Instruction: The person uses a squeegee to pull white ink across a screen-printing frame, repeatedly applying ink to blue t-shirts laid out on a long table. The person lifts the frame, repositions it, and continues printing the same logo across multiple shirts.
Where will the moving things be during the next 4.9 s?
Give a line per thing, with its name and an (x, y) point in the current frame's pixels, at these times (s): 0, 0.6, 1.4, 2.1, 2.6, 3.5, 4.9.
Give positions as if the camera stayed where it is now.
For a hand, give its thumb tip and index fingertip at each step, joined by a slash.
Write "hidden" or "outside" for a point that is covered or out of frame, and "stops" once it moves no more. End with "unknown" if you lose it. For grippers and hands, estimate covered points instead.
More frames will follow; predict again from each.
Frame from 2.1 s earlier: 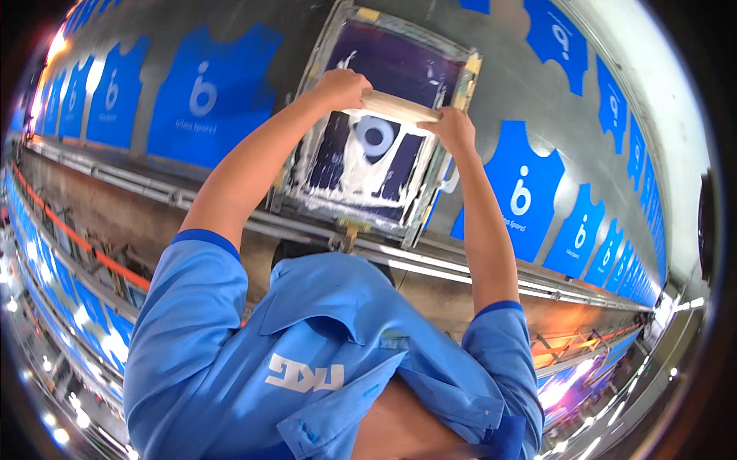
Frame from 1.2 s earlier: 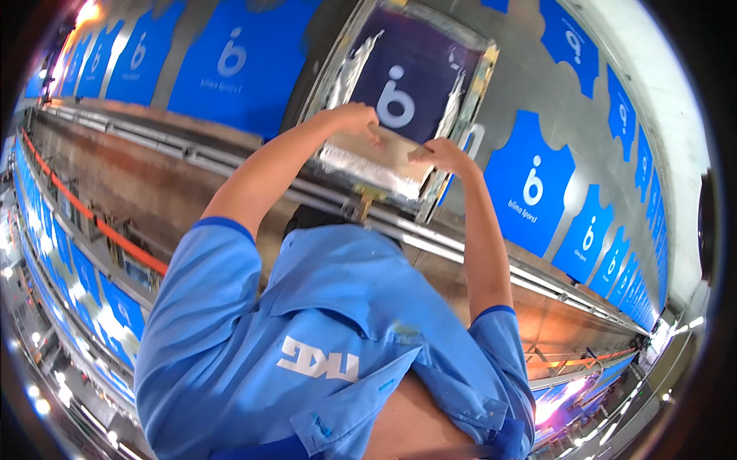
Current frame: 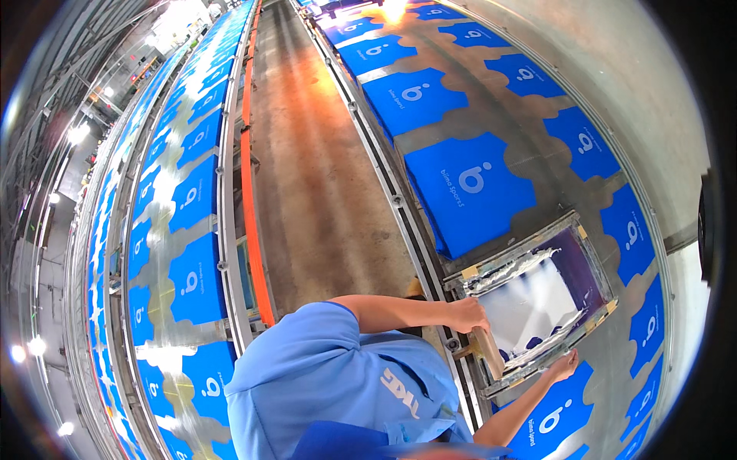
wooden squeegee: (485, 343) (499, 314) (543, 291) (541, 295) (502, 316) (532, 303) (578, 291)
screen-printing frame with purple mesh: (532, 301) (539, 293) (532, 297) (545, 296) (545, 296) (545, 296) (569, 308)
left hand: (473, 327)/(485, 333) (488, 300)/(492, 292) (529, 275)/(535, 271) (529, 279)/(535, 273) (490, 299)/(496, 296) (522, 288)/(526, 283) (570, 285)/(576, 282)
right hand: (575, 349)/(574, 348) (564, 328)/(564, 327) (547, 344)/(552, 342) (545, 315)/(553, 316) (509, 336)/(516, 336) (537, 324)/(545, 326) (565, 351)/(566, 353)

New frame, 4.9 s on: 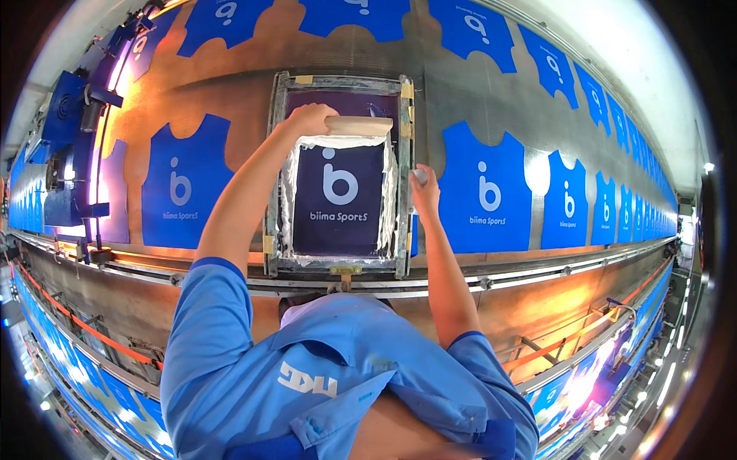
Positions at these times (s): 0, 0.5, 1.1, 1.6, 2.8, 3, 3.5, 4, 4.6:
wooden squeegee: (349, 127) (331, 272) (316, 219) (270, 254) (269, 367) (283, 384) (253, 387) (223, 367) (165, 418)
screen-printing frame with purple mesh: (341, 176) (327, 235) (362, 191) (419, 197) (223, 317) (226, 349) (196, 346) (173, 323) (143, 363)
left hand: (331, 135)/(337, 122) (307, 274)/(321, 264) (325, 249)/(317, 237) (252, 272)/(265, 250) (265, 375)/(263, 351) (280, 396)/(276, 377) (253, 397)/(255, 379) (222, 381)/(221, 359) (168, 428)/(161, 407)
right hand: (414, 173)/(419, 170) (396, 177)/(408, 168) (421, 150)/(424, 143) (485, 154)/(479, 143) (259, 217)/(258, 215) (233, 247)/(232, 246) (204, 256)/(201, 251) (192, 228)/(184, 227) (162, 306)/(146, 293)

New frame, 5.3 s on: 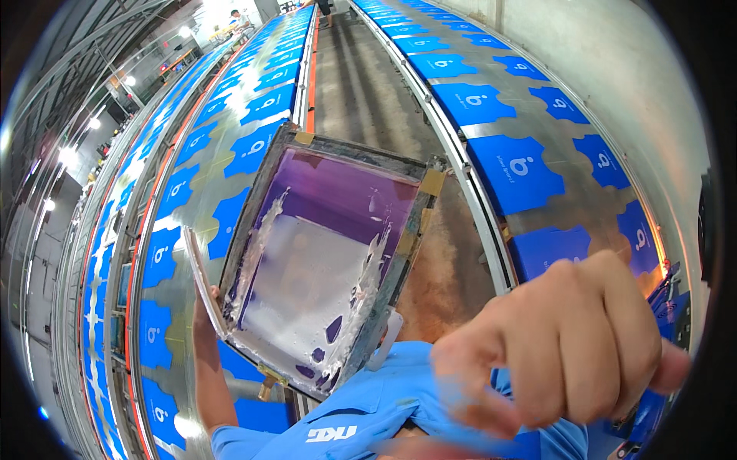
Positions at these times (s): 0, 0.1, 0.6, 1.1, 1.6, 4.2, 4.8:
wooden squeegee: (204, 282) (211, 277) (216, 282) (213, 276) (206, 275) (217, 261) (233, 198)
screen-printing frame with purple mesh: (322, 262) (329, 259) (332, 262) (328, 261) (321, 266) (322, 266) (324, 242)
left hand: (197, 282)/(215, 299) (202, 275)/(219, 293) (204, 275)/(220, 297) (203, 269)/(218, 289) (193, 269)/(209, 291) (214, 257)/(225, 274) (245, 210)/(246, 202)

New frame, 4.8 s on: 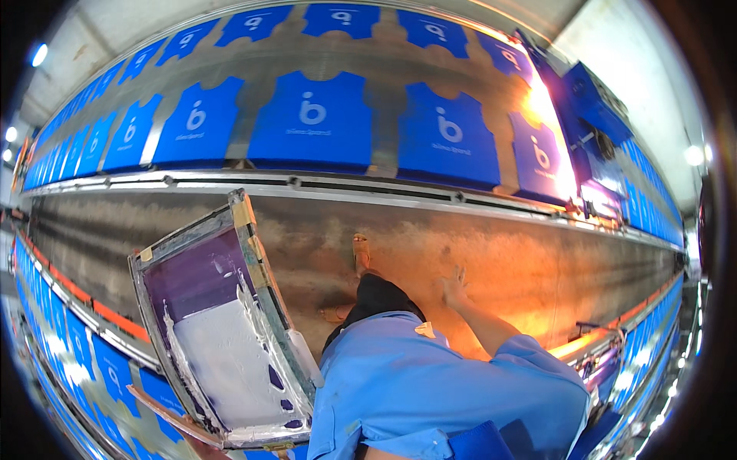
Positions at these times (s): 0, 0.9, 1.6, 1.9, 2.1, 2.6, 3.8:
wooden squeegee: (175, 416) (153, 301) (205, 134) (297, 153) (315, 168) (310, 176) (419, 117)
screen-printing frame with purple mesh: (225, 333) (300, 251) (363, 119) (424, 123) (434, 138) (429, 140) (429, 124)
left hand: (187, 408)/(179, 404) (162, 302)/(152, 289) (206, 145)/(213, 144) (295, 152)/(302, 154) (320, 167)/(319, 165) (297, 173)/(303, 176) (391, 118)/(395, 108)
right hand: (446, 292)/(441, 285) (393, 303)/(374, 284) (413, 163)/(411, 148) (465, 130)/(465, 130) (470, 146)/(470, 148) (464, 146)/(464, 144) (447, 125)/(446, 110)

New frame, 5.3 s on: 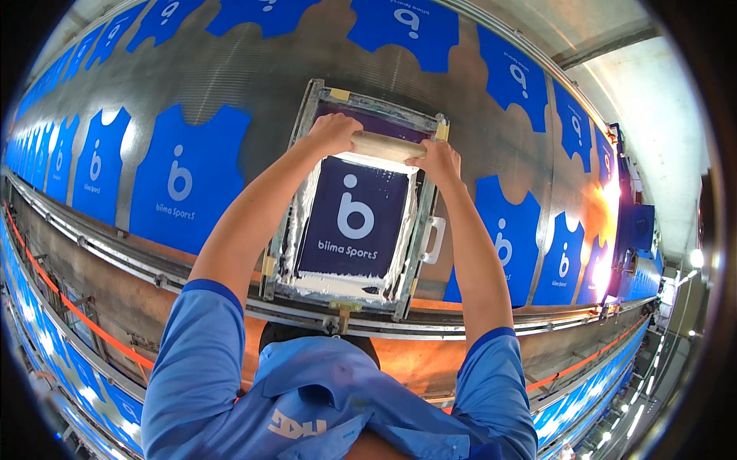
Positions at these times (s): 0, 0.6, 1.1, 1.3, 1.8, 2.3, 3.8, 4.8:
wooden squeegee: (381, 147) (360, 198) (359, 209) (372, 202) (359, 217) (387, 143) (320, 260) (377, 143)
screen-printing frame with purple mesh: (357, 204) (357, 204) (357, 204) (357, 204) (357, 204) (357, 204) (328, 191) (362, 198)
left hand: (352, 146)/(354, 134) (327, 198)/(327, 191) (330, 212)/(331, 200) (358, 206)/(346, 194) (355, 219)/(340, 203) (371, 146)/(374, 133) (282, 256)/(292, 248) (345, 148)/(348, 131)
right hand: (407, 163)/(420, 150) (386, 210)/(397, 200) (387, 218)/(392, 206) (393, 211)/(400, 198) (386, 223)/(392, 212) (440, 208)/(442, 202) (420, 190)/(418, 187) (404, 165)/(416, 152)

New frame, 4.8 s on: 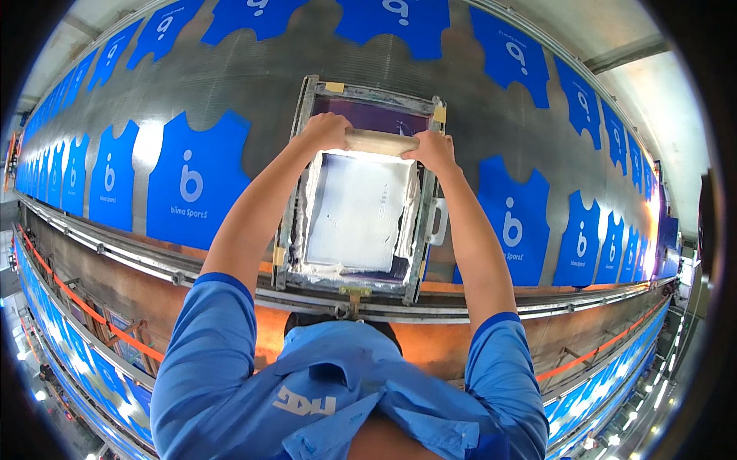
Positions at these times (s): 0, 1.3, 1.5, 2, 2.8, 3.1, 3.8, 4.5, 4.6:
wooden squeegee: (375, 143) (372, 139) (366, 170) (339, 223) (377, 155) (374, 155) (383, 244) (351, 261) (352, 266)
screen-printing frame with purple mesh: (360, 193) (360, 193) (360, 193) (360, 193) (360, 193) (360, 204) (386, 195) (358, 199) (359, 201)
left hand: (345, 151)/(347, 134) (341, 147)/(343, 133) (335, 175)/(337, 163) (321, 227)/(312, 213) (367, 159)/(357, 145) (350, 159)/(359, 145) (357, 249)/(366, 237) (317, 264)/(326, 254) (316, 268)/(327, 257)
right hand: (403, 160)/(414, 147) (398, 155)/(409, 145) (392, 182)/(402, 172) (363, 231)/(371, 217) (444, 188)/(451, 185) (425, 199)/(425, 195) (461, 154)/(459, 153) (436, 186)/(433, 183) (437, 190)/(434, 187)

